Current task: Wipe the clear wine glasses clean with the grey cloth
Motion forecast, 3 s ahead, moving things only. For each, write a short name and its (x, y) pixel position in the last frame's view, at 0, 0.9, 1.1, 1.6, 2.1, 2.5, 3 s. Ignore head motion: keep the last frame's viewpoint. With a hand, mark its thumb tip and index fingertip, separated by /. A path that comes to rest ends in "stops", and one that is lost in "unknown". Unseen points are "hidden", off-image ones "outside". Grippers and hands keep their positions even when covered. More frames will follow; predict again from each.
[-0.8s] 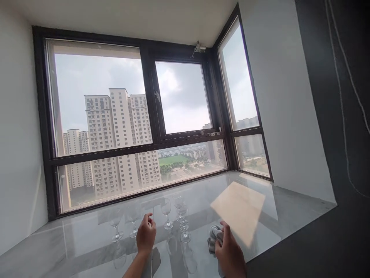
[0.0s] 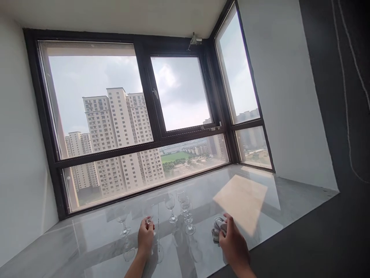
grey cloth: (220, 229) (215, 234) (191, 246) (207, 220) (211, 230) stops
clear wine glass: (149, 220) (172, 228) (174, 231) (170, 236) (170, 233) (171, 230) (174, 226)
left hand: (151, 219)/(150, 218) (162, 238)/(168, 230) (165, 241)/(171, 237) (170, 237)/(171, 244) (168, 236)/(169, 245) (170, 238)/(168, 246) (172, 241)/(176, 244)
right hand: (225, 229)/(223, 216) (218, 236)/(215, 221) (199, 248)/(192, 230) (209, 223)/(209, 211) (217, 228)/(215, 218) stops

